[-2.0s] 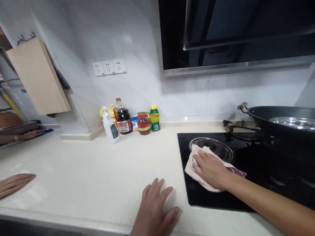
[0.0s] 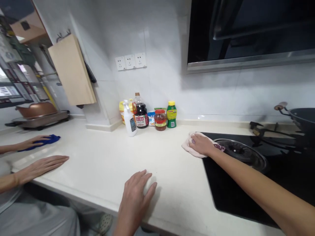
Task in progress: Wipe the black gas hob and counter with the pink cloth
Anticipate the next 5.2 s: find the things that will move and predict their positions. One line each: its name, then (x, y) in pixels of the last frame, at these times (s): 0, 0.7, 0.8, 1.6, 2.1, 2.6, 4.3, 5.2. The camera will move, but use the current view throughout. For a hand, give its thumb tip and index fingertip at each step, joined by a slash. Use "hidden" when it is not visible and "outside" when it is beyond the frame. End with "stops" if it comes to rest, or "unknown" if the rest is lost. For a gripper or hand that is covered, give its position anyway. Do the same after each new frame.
pink cloth: (195, 161) (165, 156) (158, 163) (187, 159) (150, 187) (155, 185) (176, 227) (108, 200)
left hand: (153, 184)/(151, 176) (150, 181)/(148, 170) (149, 180)/(146, 168) (152, 180)/(150, 172) (144, 177)/(144, 167) (157, 184)/(152, 171) (177, 235)/(173, 218) (96, 210)/(104, 188)

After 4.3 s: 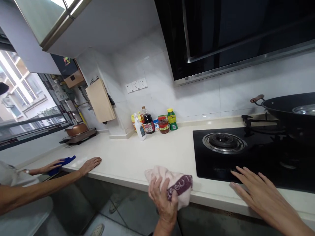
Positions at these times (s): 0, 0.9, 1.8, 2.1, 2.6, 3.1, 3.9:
pink cloth: (170, 186) (130, 179) (233, 205) (193, 194) (208, 196) (236, 196) (269, 206)
left hand: (171, 190)/(169, 181) (124, 185)/(128, 172) (234, 212)/(231, 191) (183, 197)/(188, 182) (203, 203)/(206, 182) (232, 209)/(238, 192) (181, 169)/(180, 165)

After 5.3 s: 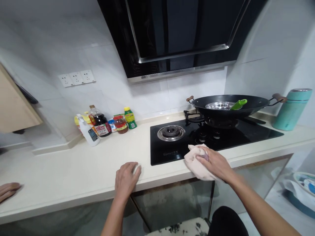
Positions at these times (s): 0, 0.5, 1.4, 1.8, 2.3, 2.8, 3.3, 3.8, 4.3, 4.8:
pink cloth: (199, 163) (168, 165) (198, 153) (180, 139) (158, 158) (182, 151) (185, 134) (186, 128) (174, 148) (155, 140)
right hand: (197, 157)/(195, 149) (162, 160)/(161, 153) (195, 158)/(193, 147) (174, 142)/(176, 134) (154, 167)/(151, 156) (179, 154)/(178, 148) (180, 135)/(181, 132) (179, 129)/(180, 126) (170, 150)/(169, 144) (150, 142)/(151, 137)

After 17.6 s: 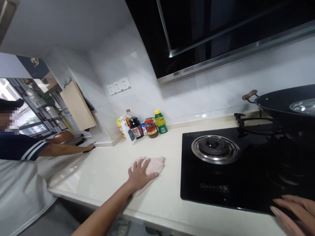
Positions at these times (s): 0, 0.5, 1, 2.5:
pink cloth: (148, 172) (175, 140) (194, 174) hidden
left hand: (156, 172)/(150, 160) (181, 139)/(176, 135) (195, 186)/(200, 173) unknown

